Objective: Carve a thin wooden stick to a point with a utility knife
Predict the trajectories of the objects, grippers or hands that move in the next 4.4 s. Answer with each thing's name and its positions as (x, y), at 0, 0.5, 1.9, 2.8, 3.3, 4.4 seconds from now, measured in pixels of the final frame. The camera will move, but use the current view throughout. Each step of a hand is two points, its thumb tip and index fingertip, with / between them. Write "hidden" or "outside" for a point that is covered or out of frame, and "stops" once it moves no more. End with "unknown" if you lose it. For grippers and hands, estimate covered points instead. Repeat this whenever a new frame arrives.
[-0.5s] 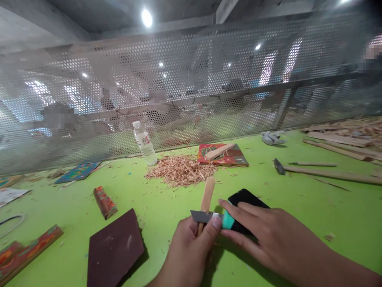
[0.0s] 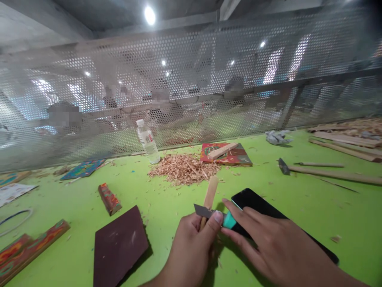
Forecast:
thin wooden stick: (207, 206) (201, 205) (213, 208) (225, 216) (219, 213) (215, 209)
black and teal utility knife: (236, 226) (230, 224) (252, 209) (283, 189) (276, 185) (253, 188)
small grey blade segment: hidden hidden (205, 216) (248, 187) hidden (249, 170)
left hand: (225, 208)/(216, 236) (223, 204)/(213, 232) (224, 210)/(227, 233) (235, 232)/(237, 242) (230, 224)/(234, 236) (223, 210)/(228, 229)
right hand: (231, 231)/(222, 207) (227, 227)/(220, 205) (228, 209)/(236, 212) (249, 178)/(246, 185) (256, 172)/(252, 171) (236, 188)/(229, 181)

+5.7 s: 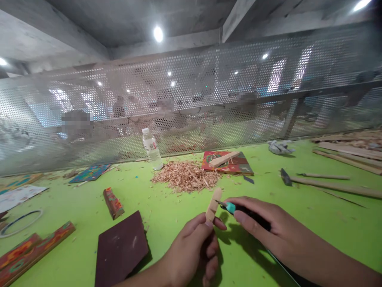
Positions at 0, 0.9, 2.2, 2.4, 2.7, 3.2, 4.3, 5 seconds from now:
thin wooden stick: (210, 215) (206, 213) (204, 208) (203, 206) (204, 207) (205, 203) (219, 225) (209, 219)
black and teal utility knife: (246, 214) (239, 231) (234, 232) (231, 231) (230, 232) (234, 228) (252, 236) (240, 242)
left hand: (216, 217)/(220, 227) (227, 227)/(222, 216) (218, 211)/(211, 233) (216, 208)/(210, 231) (215, 208)/(211, 234) (214, 210)/(211, 234) (197, 235)/(191, 216) (202, 236)/(198, 238)
right hand: (233, 215)/(223, 205) (230, 238)/(225, 228) (225, 231)/(225, 229) (223, 230)/(227, 236) (224, 230)/(230, 239) (226, 225)/(224, 222) (238, 236)/(231, 230) (220, 226)/(235, 257)

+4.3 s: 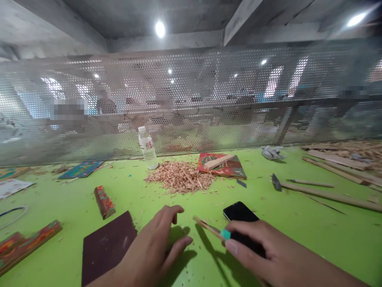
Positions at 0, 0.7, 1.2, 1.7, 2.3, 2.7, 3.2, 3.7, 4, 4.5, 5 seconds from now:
thin wooden stick: (210, 229) (201, 222) (200, 218) (198, 216) (196, 210) (188, 207) (181, 217) (177, 225) (179, 226) (181, 218) (180, 213)
black and teal utility knife: (242, 241) (230, 246) (221, 244) (216, 241) (216, 238) (208, 231) (201, 234) (199, 243) (206, 236) stops
left hand: (188, 238)/(183, 218) (194, 238)/(189, 240) (195, 237)/(191, 239) (195, 235)/(191, 240) (192, 228)/(186, 239) (179, 204)/(174, 212) (173, 190)/(174, 193) (173, 191)/(166, 202) (173, 192)/(168, 203) stops
right hand: (228, 241)/(221, 234) (211, 231)/(224, 261) (210, 229)/(210, 251) (204, 229)/(210, 252) (201, 224)/(207, 248) (193, 213)/(196, 233) (188, 219)/(192, 240) (183, 226)/(193, 251) (194, 226)/(194, 243) (198, 235)/(192, 226) (201, 237)/(189, 223)

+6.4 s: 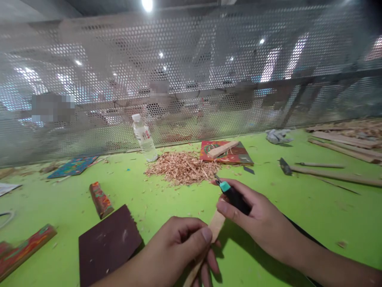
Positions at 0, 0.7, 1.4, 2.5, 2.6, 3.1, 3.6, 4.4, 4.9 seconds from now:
thin wooden stick: (210, 237) (198, 219) stops
black and teal utility knife: (236, 199) (233, 209) (229, 219) (227, 218) (227, 218) (237, 197) (225, 221) stops
left hand: (219, 229)/(216, 254) (209, 218)/(212, 232) (213, 224)/(213, 230) (214, 220)/(214, 229) (213, 219)/(213, 228) (214, 222)/(210, 231) (216, 221)/(213, 231) (215, 221)/(212, 230) (212, 220)/(211, 229)
right hand: (216, 197)/(215, 183) (219, 208)/(219, 209) (216, 224)/(221, 221) (212, 221)/(223, 225) (213, 222)/(222, 226) (223, 197)/(228, 202) (211, 225)/(220, 226) stops

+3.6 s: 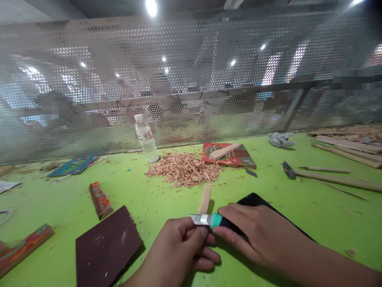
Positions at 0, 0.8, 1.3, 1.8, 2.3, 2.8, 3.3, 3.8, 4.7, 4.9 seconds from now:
black and teal utility knife: (228, 225) (228, 226) (228, 225) (228, 224) (228, 224) (228, 219) (242, 189) (228, 216) (229, 224) (229, 224)
left hand: (219, 225)/(216, 235) (219, 225)/(215, 234) (216, 223)/(213, 233) (217, 224)/(215, 233) (217, 224)/(214, 231) (213, 219)/(213, 230) (212, 222)/(209, 232) (214, 221)/(213, 233) (216, 226)/(214, 231) (216, 228)/(215, 231)
right hand: (214, 229)/(223, 230) (215, 227)/(225, 232) (215, 229)/(223, 231) (216, 228)/(225, 233) (216, 227)/(224, 232) (213, 223)/(223, 225) (233, 186)/(235, 188) (214, 221)/(223, 224) (216, 228)/(222, 229) (217, 229)/(224, 229)

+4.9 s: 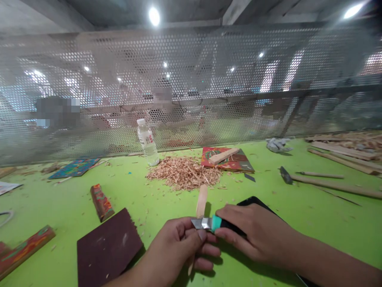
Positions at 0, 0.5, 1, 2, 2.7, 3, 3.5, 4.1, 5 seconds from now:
black and teal utility knife: (228, 227) (231, 210) (225, 224) (235, 212) (229, 217) (242, 186) (228, 221) (239, 195) (226, 216)
left hand: (215, 230)/(214, 234) (215, 229)/(213, 231) (225, 237)/(220, 245) (215, 225)/(216, 237) (214, 222)/(212, 234) (213, 224)/(209, 238) (214, 224)/(213, 233) (211, 219)/(207, 231) (209, 217)/(210, 228)
right hand: (216, 232)/(223, 232) (219, 215)/(224, 212) (214, 231)/(211, 230) (219, 213)/(228, 218) (214, 222)/(221, 222) (228, 187)/(231, 192) (214, 223)/(223, 225) (226, 193)/(231, 198) (212, 222)/(220, 218)

